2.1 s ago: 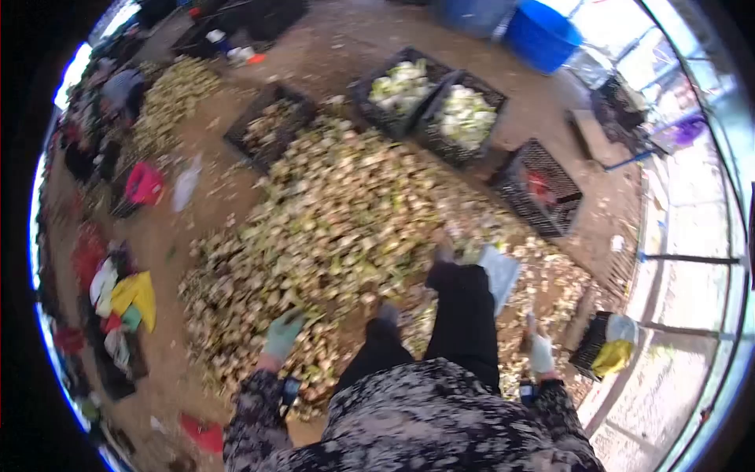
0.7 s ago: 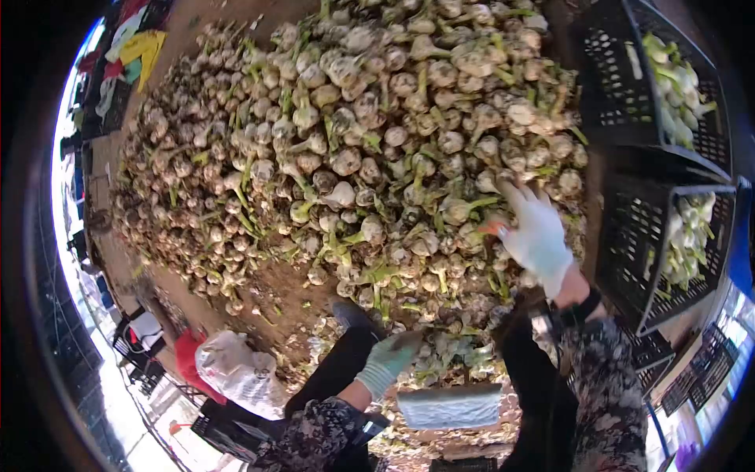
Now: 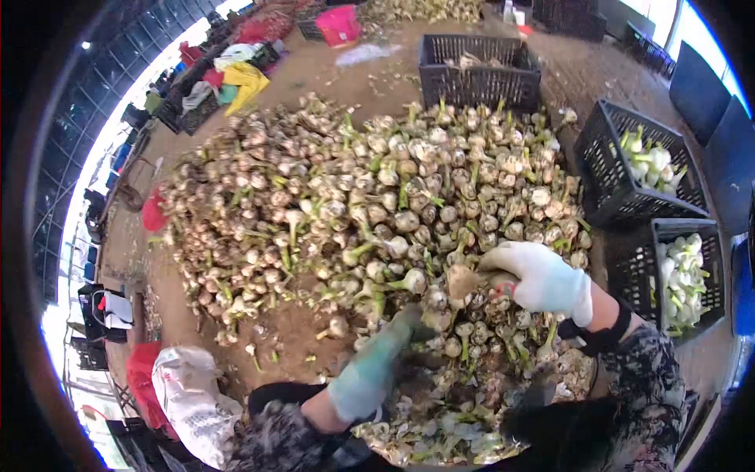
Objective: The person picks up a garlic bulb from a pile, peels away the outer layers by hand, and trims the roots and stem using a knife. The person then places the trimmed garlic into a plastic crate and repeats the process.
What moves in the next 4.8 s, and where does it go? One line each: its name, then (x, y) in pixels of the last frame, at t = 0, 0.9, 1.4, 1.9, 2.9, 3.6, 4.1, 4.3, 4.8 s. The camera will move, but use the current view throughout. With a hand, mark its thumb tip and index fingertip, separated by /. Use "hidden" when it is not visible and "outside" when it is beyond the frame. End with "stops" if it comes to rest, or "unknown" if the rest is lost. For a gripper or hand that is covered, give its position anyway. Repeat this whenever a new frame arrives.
garlic bulb with green stem: hidden outside outside (268, 459) hidden hidden hidden hidden hidden
left hand: (404, 321)/(425, 315) outside outside (225, 443)/(235, 426) (310, 320)/(319, 305) (122, 454)/(128, 455) unknown
right hand: (500, 284)/(487, 265) outside outside (249, 466)/(232, 430) (232, 161)/(231, 167) (129, 195)/(142, 205) (79, 214)/(84, 212) (68, 236)/(70, 235) (83, 297)/(82, 291)

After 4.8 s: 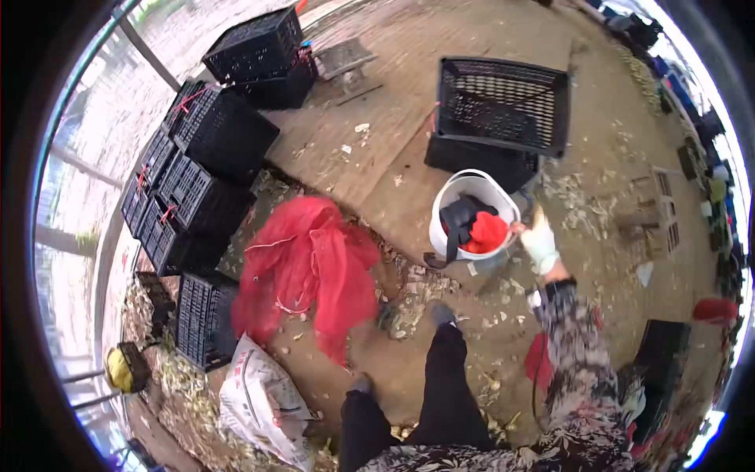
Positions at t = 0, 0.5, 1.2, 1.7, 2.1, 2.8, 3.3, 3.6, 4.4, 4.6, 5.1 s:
white plastic bucket with red and black cloth: (474, 219) (465, 224) (289, 413) outside outside (175, 464) (180, 442) stops
left hand: (215, 433)/(213, 426) outside outside outside outside outside outside outside outside outside outside
right hand: (515, 226)/(541, 203) (451, 199)/(446, 207) outside outside unknown

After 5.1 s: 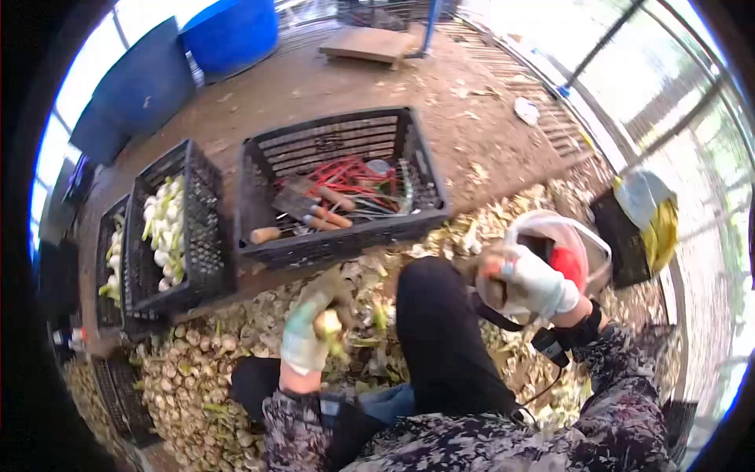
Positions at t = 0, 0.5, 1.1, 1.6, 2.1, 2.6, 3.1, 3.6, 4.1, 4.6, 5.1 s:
white plastic bucket with red and black cloth: (554, 254) (554, 254) (535, 267) (462, 391) hidden hidden hidden hidden hidden hidden hidden
garlic bulb with green stem: (329, 324) (527, 328) (352, 360) (231, 426) (192, 445) (180, 446) outside outside outside outside (216, 471)
left hand: (319, 305)/(333, 287) (541, 296)/(534, 292) (312, 323)/(353, 301) (201, 414)/(204, 405) (206, 452)/(178, 426) (199, 443)/(160, 439) outside outside outside outside outside/(213, 463)
right hand: (486, 274)/(480, 280) (593, 299)/(601, 282) (506, 324)/(498, 312) (449, 314)/(447, 245) (182, 446)/(181, 427) (170, 444)/(169, 430) outside/(190, 470) (250, 463)/(217, 452) outside outside (215, 464)/(206, 466)

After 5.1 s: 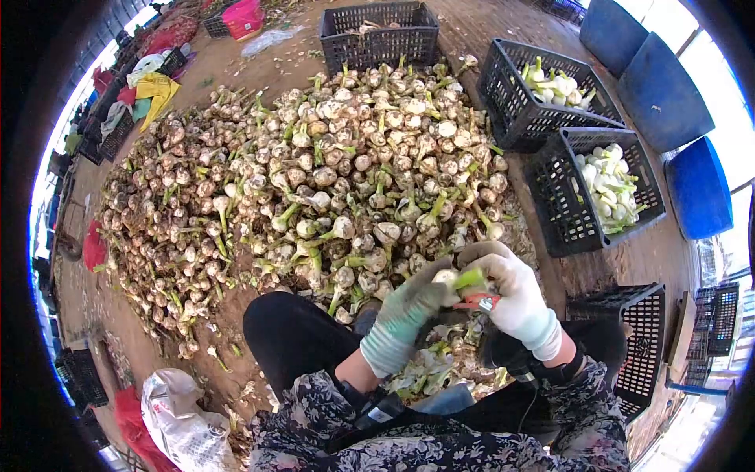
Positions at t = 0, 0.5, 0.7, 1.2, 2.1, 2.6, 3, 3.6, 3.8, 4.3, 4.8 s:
garlic bulb with green stem: (449, 282) (447, 298) (453, 305) (429, 287) (453, 289) (460, 293) (439, 291) (433, 301) (423, 296) (415, 293) (409, 310)
left hand: (444, 286)/(446, 266) (448, 306)/(451, 283) (450, 314)/(455, 283) (428, 289)/(439, 268) (451, 292)/(448, 266) (462, 304)/(466, 283) (427, 285)/(437, 275) (407, 261)/(423, 259) (394, 256)/(415, 256) (380, 245)/(395, 251) (377, 264)/(401, 267)
right hand: (474, 294)/(467, 272) (473, 295)/(467, 278) (482, 282)/(474, 269) (509, 264)/(500, 256) (500, 291)/(470, 286) (488, 292)/(479, 288) (481, 304)/(475, 289) (471, 303)/(449, 291) (464, 301)/(450, 291) (454, 260)/(446, 259) (428, 326)/(426, 284)

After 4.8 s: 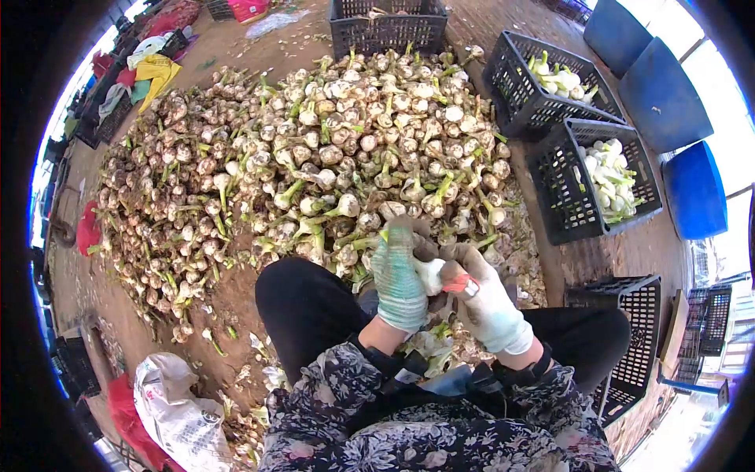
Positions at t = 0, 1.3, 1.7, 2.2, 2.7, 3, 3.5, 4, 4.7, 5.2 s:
garlic bulb with green stem: (429, 276) (430, 273) (428, 270) (433, 264) (445, 266) (487, 256) hidden hidden hidden hidden
large garlic bulb with green stem: hidden hidden hidden hidden hidden hidden hidden (471, 197) (461, 179) (452, 195)
left hand: (399, 228)/(420, 234) (405, 216)/(429, 235) (409, 219)/(423, 236) (399, 218)/(418, 236) (419, 224)/(436, 240) (423, 223)/(434, 241) (444, 174)/(446, 180) (459, 179)/(473, 192) (470, 196)/(447, 151) (427, 167)/(445, 180)
right hand: (452, 288)/(444, 252) (461, 311)/(463, 288) (442, 317)/(441, 306) (480, 263)/(469, 250) (485, 245)/(480, 235) (506, 241)/(491, 241) (501, 213)/(510, 202) (494, 202)/(471, 190) (494, 176)/(486, 171) (478, 198)/(472, 184)

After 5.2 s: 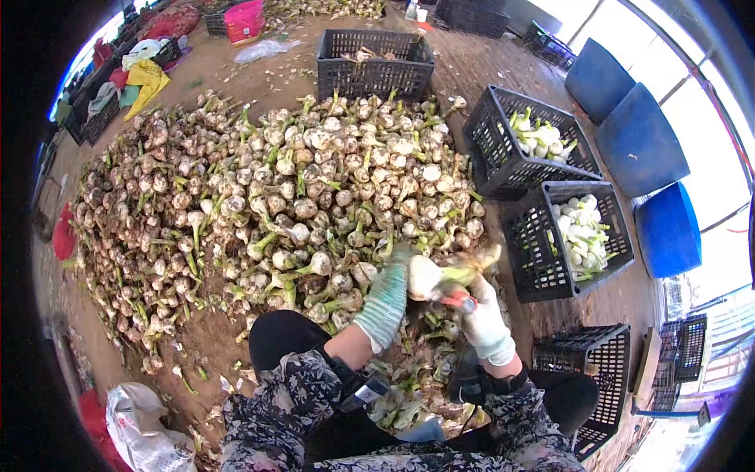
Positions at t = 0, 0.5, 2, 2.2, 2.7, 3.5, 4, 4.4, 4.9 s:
large garlic bulb with green stem: (426, 278) (448, 290) (452, 319) (460, 321) (428, 299) (421, 308) (435, 321) (557, 125) hidden
left hand: (403, 248)/(420, 256) (441, 279)/(453, 267) (457, 347)/(459, 297) (461, 345)/(465, 290) (426, 275)/(431, 263) (426, 278)/(430, 252) (430, 262)/(426, 264) (367, 219)/(387, 229) (418, 253)/(425, 258)
right hand: (452, 288)/(447, 269) (482, 287)/(488, 270) (473, 331)/(477, 315) (500, 320)/(488, 307) (462, 306)/(473, 294) (459, 346)/(462, 313) (447, 329)/(442, 294) (483, 207)/(483, 201) (480, 240)/(467, 217)

